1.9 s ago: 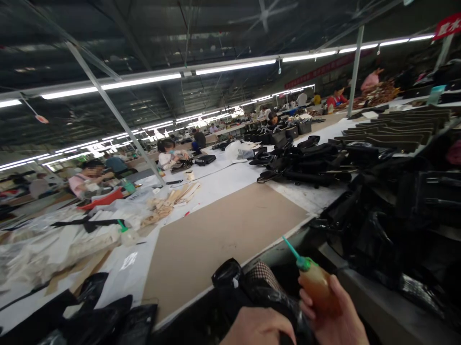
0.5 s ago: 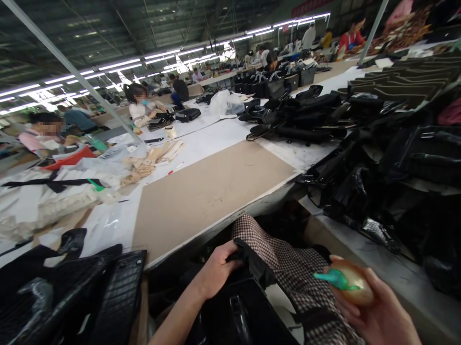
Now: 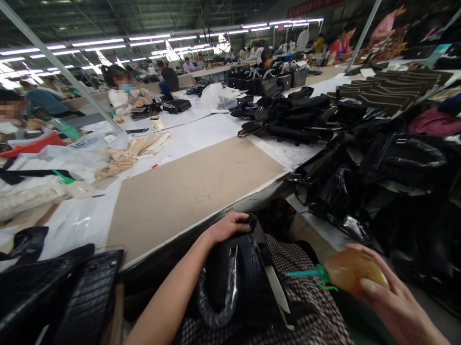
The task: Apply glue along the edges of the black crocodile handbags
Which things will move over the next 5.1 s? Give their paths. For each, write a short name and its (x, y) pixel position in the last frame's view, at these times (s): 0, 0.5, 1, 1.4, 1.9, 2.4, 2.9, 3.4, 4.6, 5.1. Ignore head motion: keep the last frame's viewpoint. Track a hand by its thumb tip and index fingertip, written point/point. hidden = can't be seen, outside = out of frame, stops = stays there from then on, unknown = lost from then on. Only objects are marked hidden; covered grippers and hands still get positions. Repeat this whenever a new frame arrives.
glue squeeze bottle with green nozzle: (352, 273) (348, 275) (329, 262) (321, 259) (325, 271) (323, 265) (332, 286) (328, 274) (322, 269) (342, 273)
black crocodile handbag: (243, 278) (244, 267) (245, 273) stops
left hand: (254, 231)/(254, 231) (260, 230)/(264, 230) (261, 235)/(265, 234) (259, 235)/(263, 234) (259, 235)/(264, 234) (259, 235)/(264, 234) (259, 234)/(261, 233) (257, 233)/(259, 232) stops
right hand: (363, 278)/(351, 249) (349, 275)/(347, 252) (329, 266)/(327, 241) (321, 265)/(321, 239) (326, 275)/(320, 248) (323, 271)/(321, 245) (332, 292)/(325, 262) (327, 276)/(323, 252) (324, 274)/(319, 248) (351, 270)/(334, 249)

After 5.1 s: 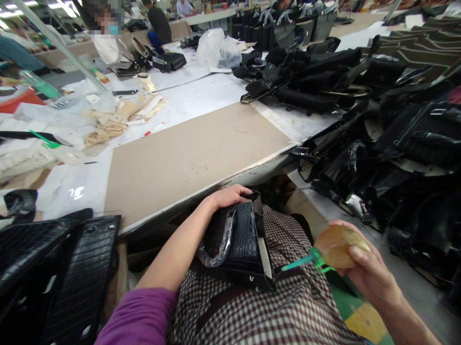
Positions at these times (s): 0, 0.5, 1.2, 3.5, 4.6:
glue squeeze bottle with green nozzle: (339, 247) (392, 254) (336, 237) (315, 227) (319, 236)
black crocodile handbag: (238, 241) (255, 256) (234, 226) (227, 232) (233, 243)
left hand: (252, 206)/(254, 206) (234, 200)/(247, 205) (247, 208)/(261, 211) (235, 219)/(251, 223) (232, 237)/(245, 243)
right hand: (350, 246)/(334, 224) (413, 251)/(384, 231) (338, 239)/(343, 223) (315, 225)/(315, 212) (321, 234)/(321, 222)

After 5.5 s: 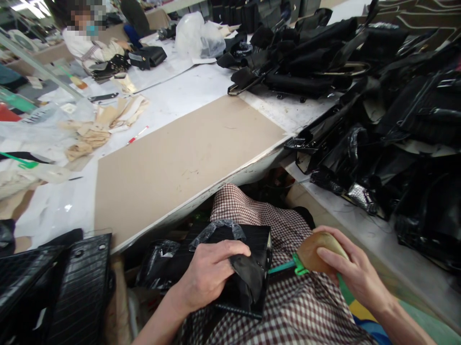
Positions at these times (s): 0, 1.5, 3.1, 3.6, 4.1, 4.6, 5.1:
glue squeeze bottle with green nozzle: (319, 252) (321, 249) (434, 277) (379, 253) (310, 213) (366, 234) (344, 241)
black crocodile handbag: (227, 266) (228, 266) (256, 296) (236, 286) (210, 272) (229, 274) (231, 275)
left hand: (237, 263)/(248, 266) (232, 256)/(248, 262) (191, 288)/(189, 280) unknown
right hand: (319, 246)/(315, 232) (319, 246)/(322, 233) outside/(407, 245) (416, 246)/(349, 229) (337, 197)/(294, 210) (387, 229)/(359, 212) (350, 240)/(343, 219)

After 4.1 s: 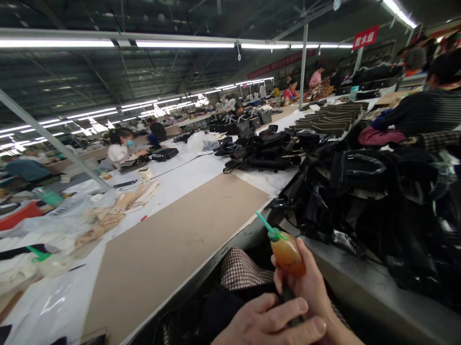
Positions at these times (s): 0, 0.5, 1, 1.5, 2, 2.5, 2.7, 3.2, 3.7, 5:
glue squeeze bottle with green nozzle: (287, 253) (338, 269) (334, 284) (319, 282) (314, 282) (324, 305) (320, 294) (326, 304) (318, 290) (319, 299)
black crocodile handbag: (227, 316) (242, 332) outside stops
left hand: outside/(314, 335) (236, 268)/(241, 267) (244, 275)/(247, 276) (247, 279)/(250, 279) stops
right hand: (297, 238)/(277, 254) (343, 259)/(329, 251) (333, 279)/(328, 263) (316, 281)/(314, 265) (311, 282)/(309, 264) (321, 304)/(312, 283) (318, 294)/(312, 276) (323, 305)/(315, 282) (315, 289)/(313, 271) (317, 298)/(310, 278)

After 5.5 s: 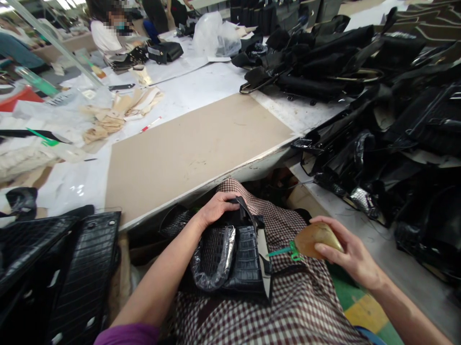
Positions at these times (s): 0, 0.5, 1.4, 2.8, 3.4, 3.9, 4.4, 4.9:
glue squeeze bottle with green nozzle: (316, 241) (320, 252) (336, 242) (298, 234) (299, 237) (298, 236) (298, 239) (299, 240)
black crocodile handbag: (232, 255) (232, 254) (228, 239) (193, 278) (198, 279) (201, 277) stops
left hand: (242, 208)/(244, 208) (241, 208)/(243, 208) (234, 225)/(241, 226) (225, 287)/(229, 291) (230, 291)/(230, 296) (230, 294)/(233, 301) (228, 311)/(229, 309) (228, 316)/(230, 312)
right hand: (315, 243)/(313, 222) (320, 252)/(315, 232) (336, 244)/(338, 226) (296, 239)/(295, 218) (297, 241)/(295, 221) (296, 238)/(296, 219) (297, 240)/(296, 223) (296, 240)/(296, 225)

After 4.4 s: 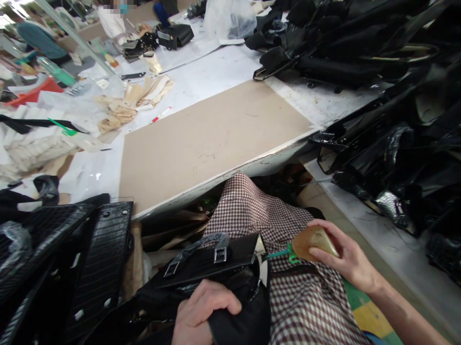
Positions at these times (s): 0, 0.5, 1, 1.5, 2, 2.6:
glue squeeze bottle with green nozzle: (313, 244) (313, 245) (317, 254) (316, 250) (316, 249) (317, 258)
right hand: (311, 246)/(310, 227) (310, 246)/(310, 228) (315, 247)/(308, 235) (314, 243)/(309, 234) (313, 245)/(312, 233) (316, 250)/(310, 238)

